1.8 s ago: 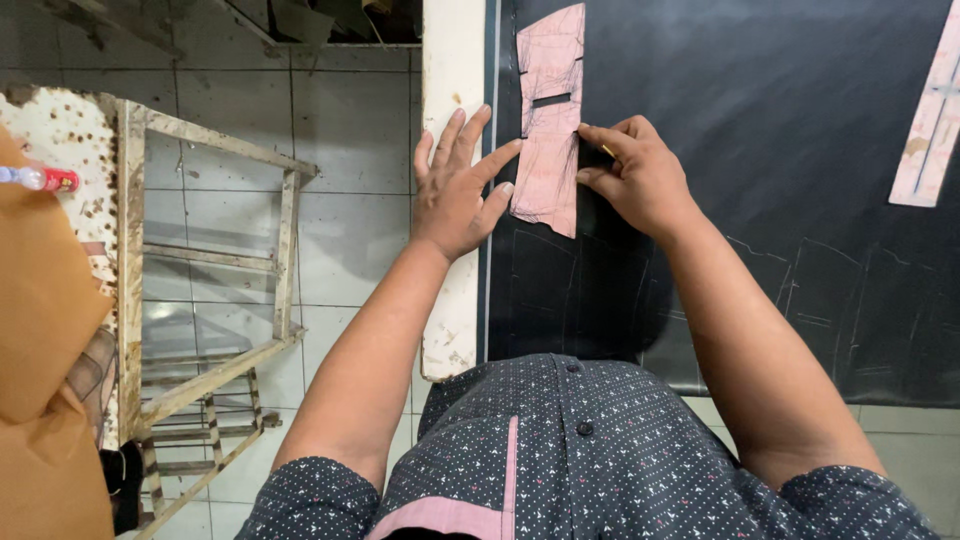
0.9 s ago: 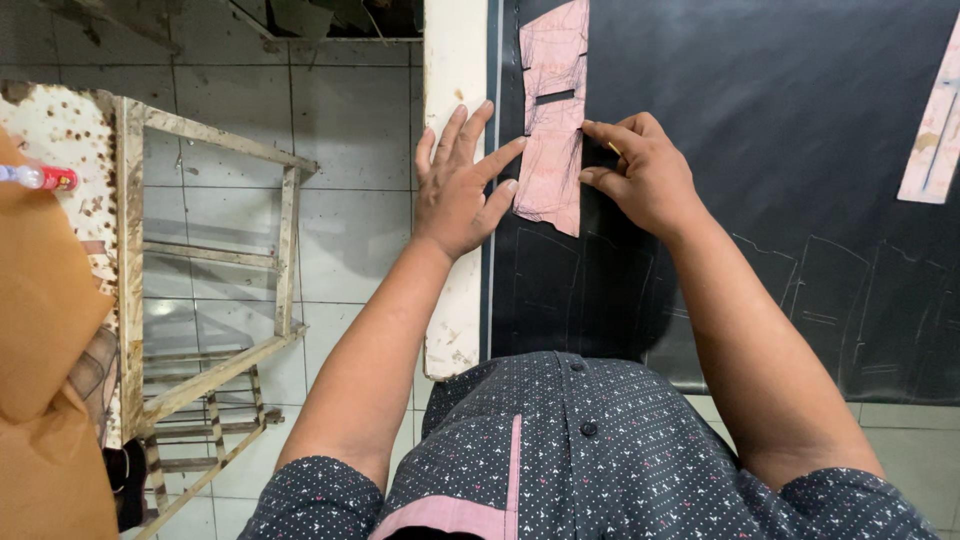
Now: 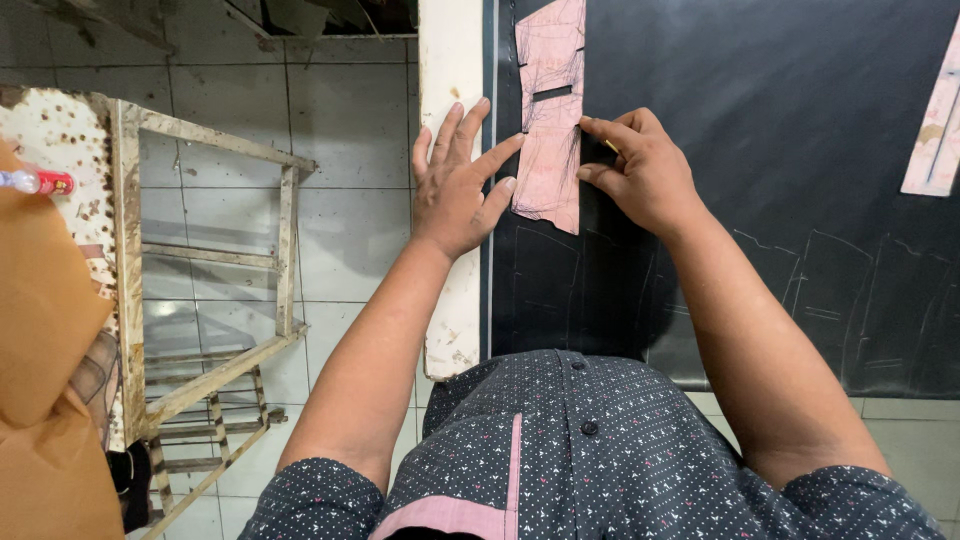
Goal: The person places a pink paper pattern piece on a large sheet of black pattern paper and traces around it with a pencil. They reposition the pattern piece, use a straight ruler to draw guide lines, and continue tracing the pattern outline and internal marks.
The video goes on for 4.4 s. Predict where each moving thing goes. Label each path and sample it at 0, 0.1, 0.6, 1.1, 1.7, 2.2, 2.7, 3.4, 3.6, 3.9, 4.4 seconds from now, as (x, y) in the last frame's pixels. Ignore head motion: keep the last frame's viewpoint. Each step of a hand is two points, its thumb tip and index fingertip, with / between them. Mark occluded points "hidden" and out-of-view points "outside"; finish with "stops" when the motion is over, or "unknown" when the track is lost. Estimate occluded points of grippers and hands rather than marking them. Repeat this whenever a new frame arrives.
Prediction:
pink paper pattern piece with slot: (550, 116) (550, 115) (552, 117) (553, 116) (534, 58) (566, 124) (553, 116) stops
thin yellow marking pencil: (610, 145) (611, 147) (613, 147) (621, 144) (615, 120) (610, 101) (606, 158) (612, 164) stops
right hand: (582, 174)/(584, 121) (582, 174)/(584, 122) (583, 177)/(586, 125) (575, 147)/(585, 131) (597, 101)/(583, 88) (588, 118)/(599, 75) (586, 177)/(589, 130) (583, 189)/(588, 136) stops

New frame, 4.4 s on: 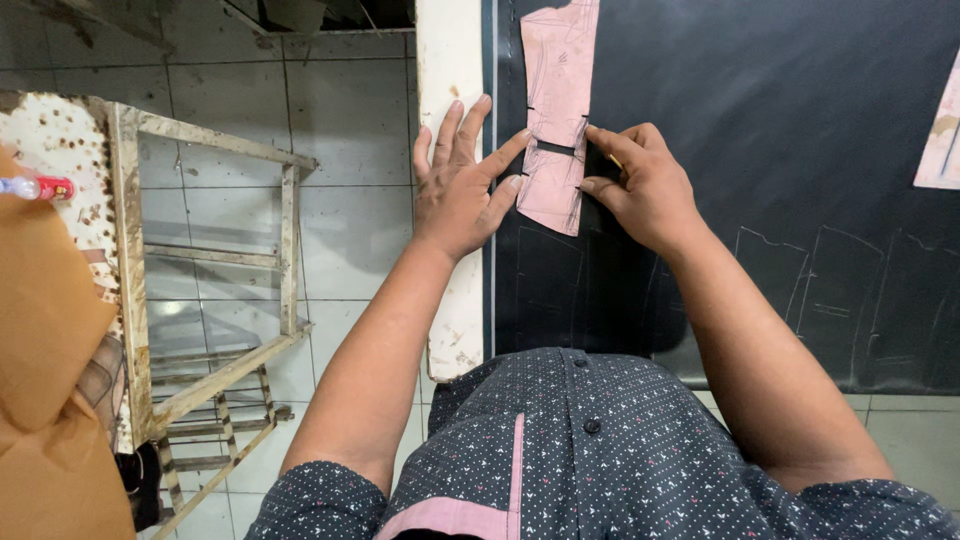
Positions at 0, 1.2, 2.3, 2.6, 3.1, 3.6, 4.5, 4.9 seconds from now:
left hand: (521, 184)/(529, 137) (520, 185)/(530, 144) (522, 189)/(530, 145) (522, 188)/(530, 143) (522, 187)/(530, 138) (569, 206)/(561, 172) (596, 240)/(587, 205) (590, 223)/(579, 189)
right hand: (587, 186)/(590, 129) (585, 191)/(589, 133) (585, 191)/(587, 132) (586, 190)/(588, 131) (587, 188)/(590, 129) (595, 139)/(591, 125) (531, 176)/(528, 168) (537, 160)/(532, 152)

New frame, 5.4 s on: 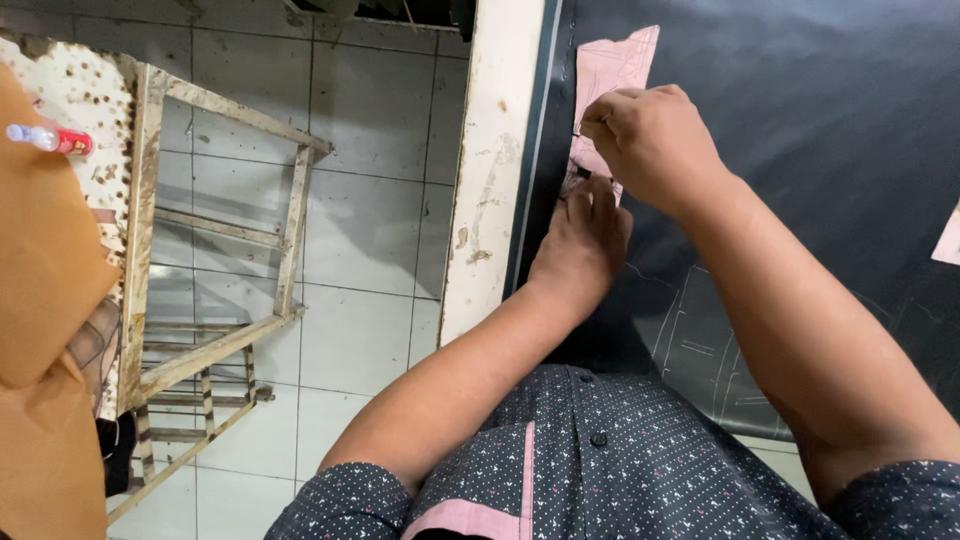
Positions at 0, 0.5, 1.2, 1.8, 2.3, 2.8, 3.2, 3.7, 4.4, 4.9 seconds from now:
thin yellow marking pencil: hidden hidden (663, 23) (644, 150) (637, 170) (623, 222) (613, 267) (612, 232) (609, 183) (596, 176)
left hand: (611, 220)/(602, 196) (584, 192)/(601, 134) (581, 198)/(609, 129) (576, 204)/(609, 130) (571, 203)/(604, 130) (570, 202)/(604, 130) (576, 221)/(599, 133) (572, 215)/(599, 135) (574, 208)/(604, 137) (573, 203)/(604, 136)
right hand: (586, 126)/(592, 126) (591, 43)/(593, 40) (685, 13)/(678, 17) (654, 148)/(659, 143) (643, 185)/(648, 178) (632, 233)/(634, 224) (621, 283)/(621, 271) (566, 260)/(563, 242) (615, 190)/(621, 187) (605, 194)/(602, 181)

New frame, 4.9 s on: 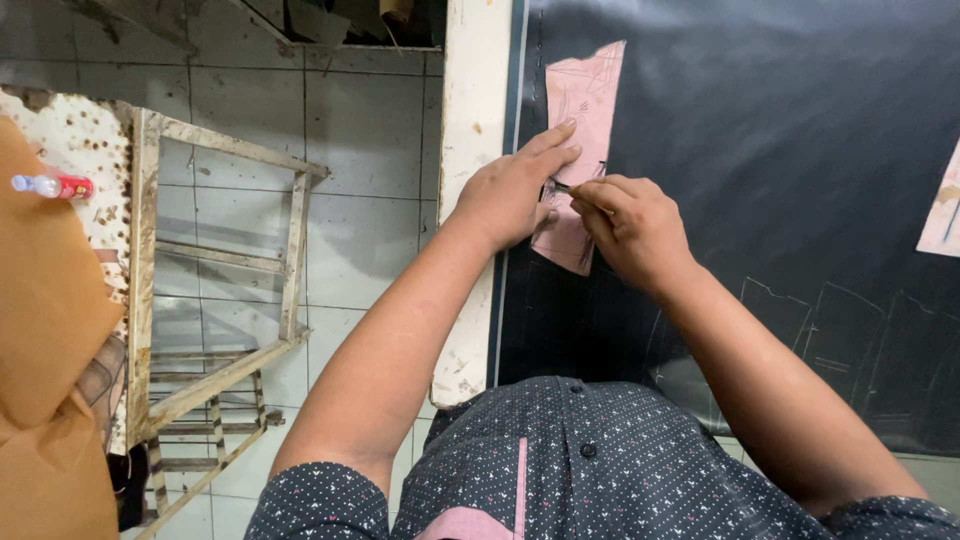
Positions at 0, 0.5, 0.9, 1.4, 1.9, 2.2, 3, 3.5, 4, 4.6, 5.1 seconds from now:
pink paper pattern piece with slot: (579, 160) (579, 160) (566, 163) (646, 175) (654, 166) (656, 166) (661, 170) (666, 168) (669, 169) (675, 170) (681, 170)
thin yellow marking pencil: (569, 189) (602, 201) (635, 252) (702, 214) (693, 203) (700, 201) (700, 205) (702, 204) (702, 205) (700, 207) (685, 209)
left hand: (551, 216)/(575, 150) (547, 218)/(569, 150) (556, 213)/(533, 174) (587, 181)/(613, 127) (597, 230)/(615, 164) (599, 230)/(618, 166) (602, 234)/(619, 170) (604, 234)/(620, 169) (603, 233)/(622, 170) (601, 233)/(620, 169) (636, 237)/(641, 222)
right hand: (579, 205)/(575, 193) (621, 197)/(618, 193) (625, 238)/(602, 232) (678, 226)/(666, 224) (670, 209)/(666, 201) (683, 209)/(669, 199) (684, 215)/(672, 203) (683, 213)/(671, 201) (684, 215)/(673, 202) (684, 218)/(673, 203) (665, 218)/(674, 204)

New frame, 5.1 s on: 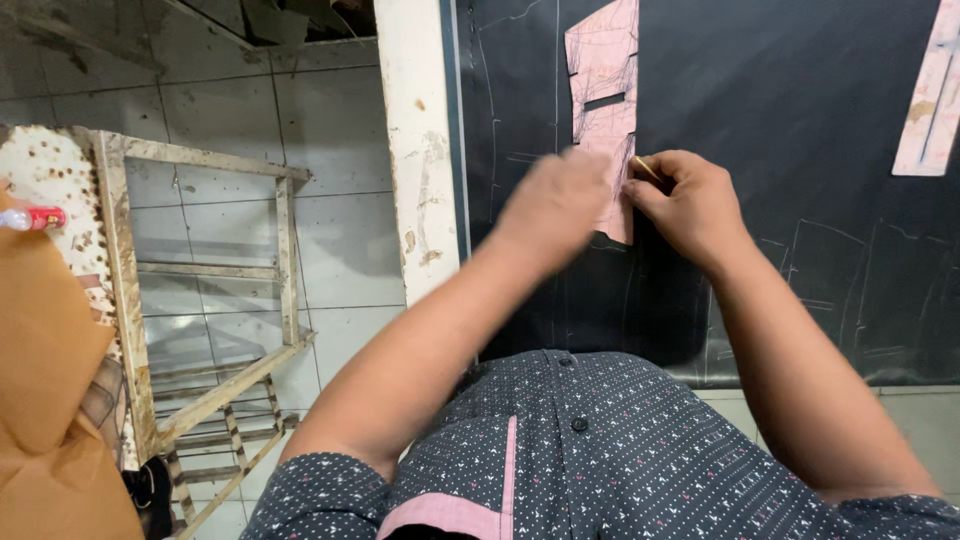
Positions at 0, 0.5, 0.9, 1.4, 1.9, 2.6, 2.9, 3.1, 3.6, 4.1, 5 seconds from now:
thin yellow marking pencil: (646, 168) hidden hidden hidden (573, 68) (626, 16) outside (647, 47) (651, 76) (662, 139) (629, 246)
left hand: (600, 203)/(604, 187) (623, 271)/(623, 253) (620, 253)/(616, 227) (621, 199)/(617, 172) (610, 185)/(607, 166) (606, 193)/(608, 164) (608, 193)/(611, 160) (610, 192)/(612, 157) (612, 193)/(612, 165) (604, 195)/(608, 176) (584, 198)/(610, 171)
right hand: (627, 180)/(636, 164) (556, 203)/(561, 196) (571, 193)/(565, 179) (577, 122)/(583, 121) (583, 54)/(587, 52) outside outside (665, 27)/(668, 29) (660, 74)/(666, 69) (661, 139)/(665, 133) (629, 258)/(631, 245)

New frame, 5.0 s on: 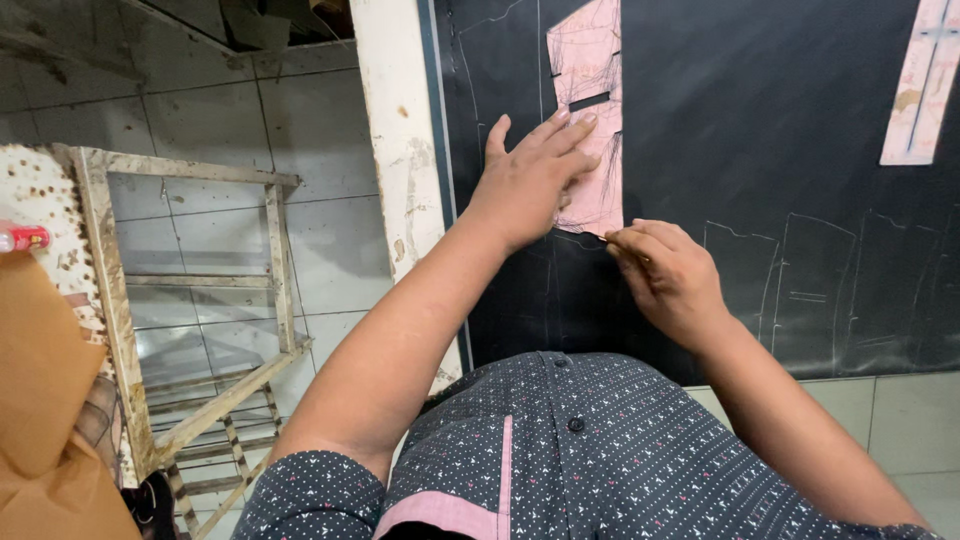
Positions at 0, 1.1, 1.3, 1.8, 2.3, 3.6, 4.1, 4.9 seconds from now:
pink paper pattern piece with slot: (591, 121) (591, 121) (591, 121) (591, 121) (582, 129) (704, 94) (702, 113) (708, 119)
thin yellow marking pencil: (612, 241) (626, 103) (622, 101) (605, 102) (658, 142) (721, 130) (728, 142) (734, 142)
left hand: (565, 195)/(590, 167) (591, 197)/(601, 149) (590, 196)/(602, 143) (582, 198)/(592, 164) (557, 207)/(568, 160) (569, 192)/(559, 136) (634, 185)/(633, 116) (629, 183)/(630, 117)
right hand: (613, 253)/(614, 241) (612, 103)/(616, 97) (603, 97)/(611, 93) (604, 101)/(607, 94) (637, 147)/(632, 139) (705, 146)/(713, 108) (699, 175)/(697, 125) (698, 181)/(701, 132)

